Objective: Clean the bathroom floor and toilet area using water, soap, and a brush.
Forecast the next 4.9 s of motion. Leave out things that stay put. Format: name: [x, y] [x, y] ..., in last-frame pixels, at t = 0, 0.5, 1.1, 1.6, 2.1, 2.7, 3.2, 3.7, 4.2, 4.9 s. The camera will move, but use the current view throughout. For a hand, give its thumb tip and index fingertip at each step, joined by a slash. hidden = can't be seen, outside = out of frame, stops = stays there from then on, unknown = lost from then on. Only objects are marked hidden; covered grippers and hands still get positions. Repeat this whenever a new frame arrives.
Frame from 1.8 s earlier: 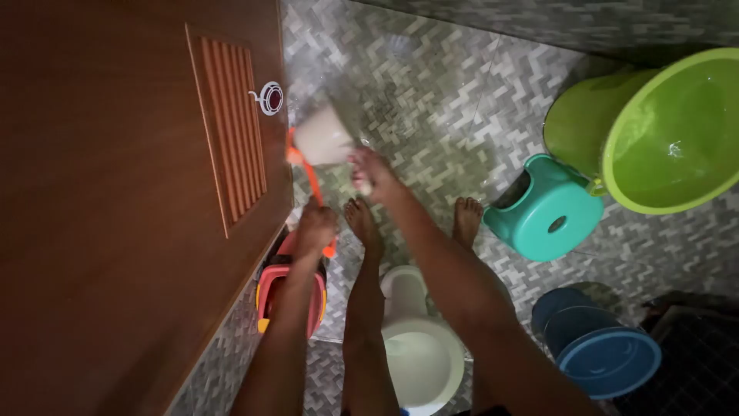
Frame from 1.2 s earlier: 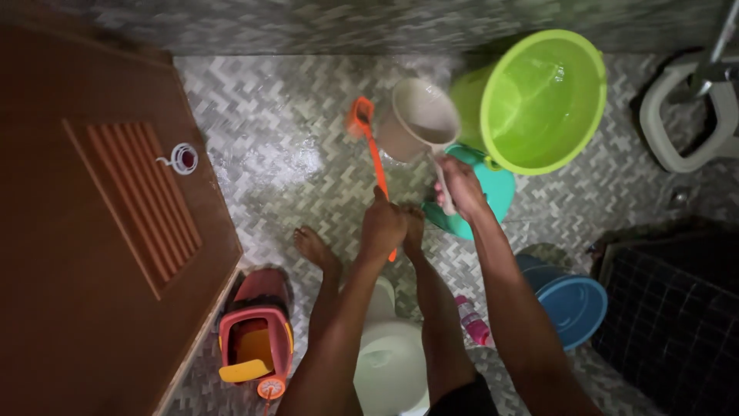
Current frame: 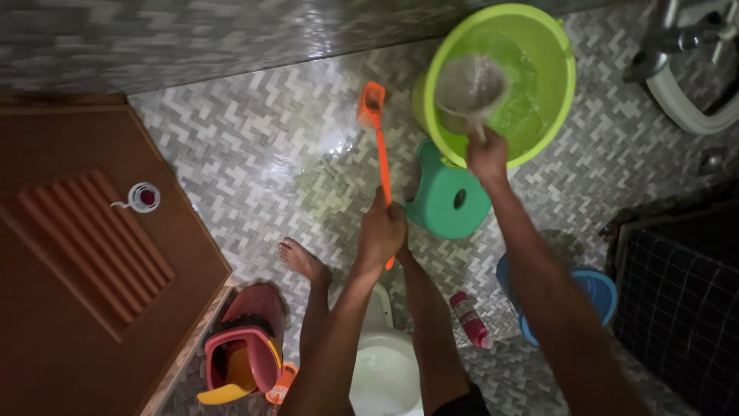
orange long-handled scrub brush: [382, 164] [283, 207] [309, 168] [409, 163] [464, 121] [479, 116] [474, 161] [411, 263] [442, 339] [468, 340]
beige plastic water dipper: [470, 91] [357, 145] [343, 120] [476, 111] [518, 69] [520, 65] [570, 153] [444, 307] [426, 350] [456, 394]
left hand: [396, 206]/[382, 184] [304, 249]/[292, 227] [349, 199]/[311, 170] [434, 180]/[397, 166] [465, 133]/[464, 146] [479, 129]/[475, 138] [471, 183]/[463, 185] [400, 276]/[397, 278] [424, 349]/[414, 344] [448, 354]/[437, 352]
right hand: [469, 129]/[466, 134] [382, 222]/[381, 203] [395, 143]/[383, 146] [477, 161]/[470, 149] [493, 102]/[508, 90] [514, 97]/[508, 99] [525, 201]/[524, 194] [418, 325]/[411, 312] [402, 361]/[406, 357] [437, 402]/[436, 387]

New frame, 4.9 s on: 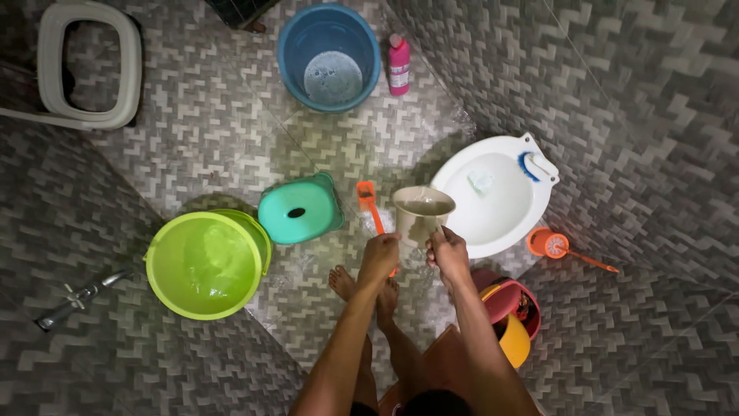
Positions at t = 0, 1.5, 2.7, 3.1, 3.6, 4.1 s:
orange long-handled scrub brush: [378, 223] [389, 112] [395, 135] [398, 133] [424, 113] [465, 118]
beige plastic water dipper: [421, 213] [389, 96] [390, 103] [402, 98] [457, 85] [504, 91]
pink cleaner bottle: [398, 65] [398, 65] [377, 77] [419, 48] [522, 120] [540, 152]
left hand: [395, 239]/[402, 239] [400, 96]/[405, 101] [399, 122]/[400, 124] [406, 114]/[408, 117] [446, 130]/[443, 109] [485, 142]/[478, 117]
right hand: [434, 233]/[426, 231] [398, 79]/[406, 69] [389, 99]/[393, 85] [410, 73]/[425, 60] [496, 123]/[518, 117] [528, 144]/[547, 148]

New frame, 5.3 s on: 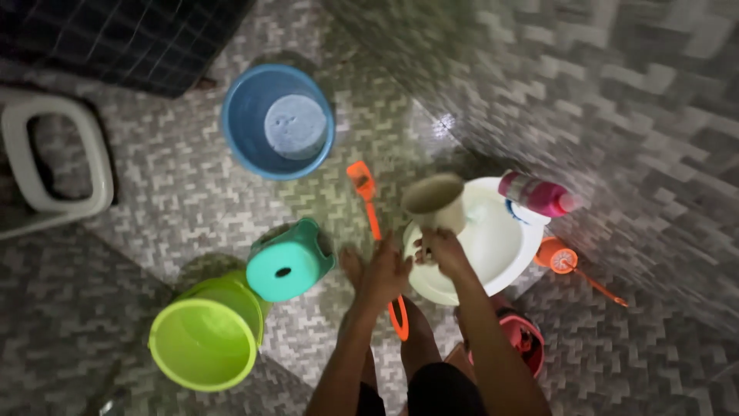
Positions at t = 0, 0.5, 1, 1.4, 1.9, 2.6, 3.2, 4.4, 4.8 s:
orange long-handled scrub brush: [376, 231] [320, 270] [251, 400] outside outside [300, 299] [307, 199] [251, 247] [232, 374]
beige plastic water dipper: [435, 202] [294, 213] outside outside outside [260, 276] [327, 113] [216, 133] outside
left hand: [411, 262]/[394, 228] [325, 282]/[321, 266] [254, 408]/[261, 405] outside outside [312, 310]/[311, 309] [318, 208]/[318, 211] [261, 261]/[259, 246] [238, 384]/[246, 374]
right hand: [425, 226]/[419, 230] [350, 238]/[348, 222] [229, 374]/[229, 359] [217, 369]/[209, 360] [205, 393]/[224, 398] [357, 268]/[354, 277] [367, 129]/[379, 127] [303, 148]/[310, 125] [225, 338]/[229, 329]

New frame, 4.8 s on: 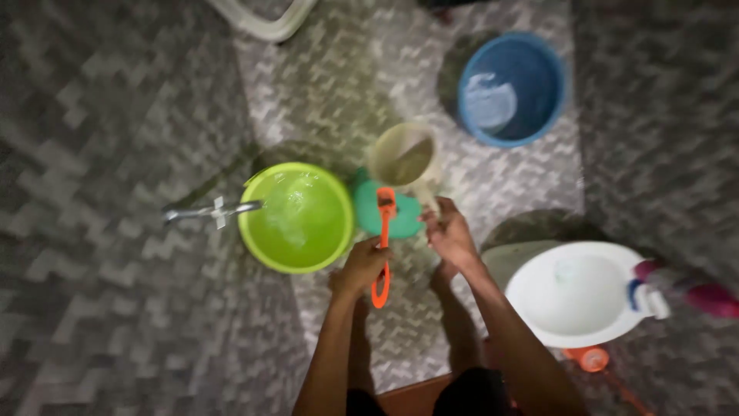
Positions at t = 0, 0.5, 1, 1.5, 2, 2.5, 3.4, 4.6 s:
orange long-handled scrub brush: [383, 240] [311, 289] [298, 295] [313, 280] [336, 271] [351, 212] [361, 198] [321, 158]
beige plastic water dipper: [405, 156] [225, 230] [157, 273] [157, 273] [157, 273] [157, 273] [261, 212] [216, 240]
teal plastic stool: [388, 210] [388, 210] [388, 210] [388, 210] [388, 210] [388, 210] [369, 265] [335, 315]
chrome cross-shaped tap handle: [218, 211] [218, 211] [218, 211] [174, 234] [162, 234] stops
left hand: [387, 253]/[391, 249] [308, 279]/[317, 272] [296, 277]/[308, 275] [305, 272]/[315, 266] [337, 270]/[344, 269] [314, 241]/[309, 233] [296, 229]/[298, 239] [235, 253]/[246, 270]
right hand: [430, 208]/[430, 203] [312, 250]/[298, 230] [240, 236]/[248, 206] [197, 242]/[175, 243] [335, 262]/[333, 274] [356, 232]/[361, 212] [380, 228]/[382, 219] [343, 192]/[340, 162]

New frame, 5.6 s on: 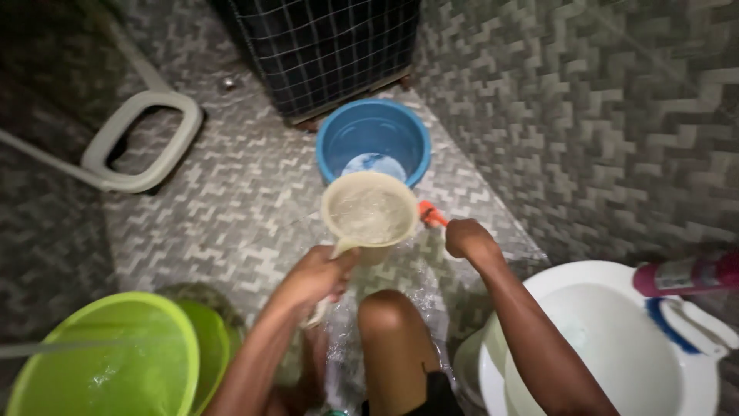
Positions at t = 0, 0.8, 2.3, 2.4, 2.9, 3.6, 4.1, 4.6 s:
orange long-handled scrub brush: [438, 217] [487, 194] [435, 139] [459, 148] [437, 168] [406, 195] [443, 177] [398, 196]
beige plastic water dipper: [369, 214] [456, 132] [403, 104] [404, 103] [402, 102] [378, 116] [361, 127] [355, 113]
blue plastic bucket: [373, 144] [373, 144] [373, 144] [373, 144] [375, 156] [280, 191] stops
left hand: [357, 251]/[356, 266] [441, 172]/[441, 171] [405, 141]/[403, 144] [405, 143]/[403, 150] [406, 141]/[404, 137] [382, 149]/[380, 150] [365, 160]/[359, 159] [363, 150]/[358, 149]
right hand: [460, 242]/[459, 238] [490, 213]/[489, 209] [443, 173]/[444, 155] [467, 179]/[469, 167] [434, 177]/[430, 167] [409, 211]/[409, 207] [447, 211]/[454, 200] [417, 232]/[415, 215]

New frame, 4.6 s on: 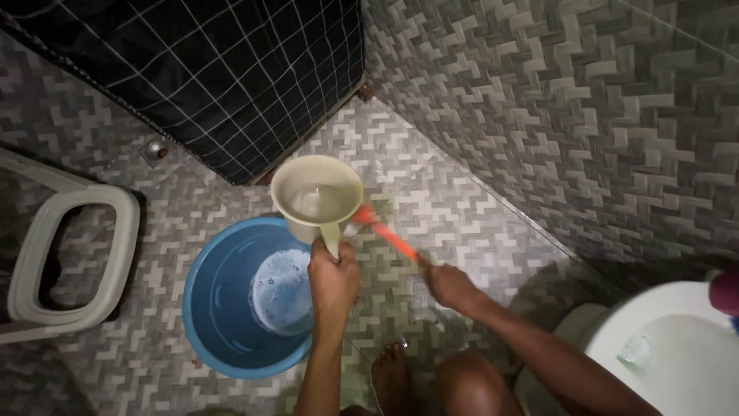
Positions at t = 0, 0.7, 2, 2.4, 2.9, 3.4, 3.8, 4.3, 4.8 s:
orange long-handled scrub brush: [395, 242] [372, 159] [509, 241] [557, 303] [538, 373] [443, 371] [445, 350] outside outside
beige plastic water dipper: [316, 195] [289, 193] [423, 257] [459, 328] [455, 332] [421, 354] [415, 346] [482, 358] [505, 379]
left hand: [344, 241]/[336, 236] [316, 237]/[308, 233] [428, 315]/[418, 300] [460, 378]/[446, 361] [457, 378]/[439, 385] [423, 403]/[405, 401] [423, 392]/[403, 379] outside/[464, 389] outside/[480, 412]
right hand: [432, 279]/[422, 256] [394, 204]/[396, 190] [519, 272]/[526, 268] [543, 336]/[546, 334] outside outside [456, 390]/[456, 360] outside outside

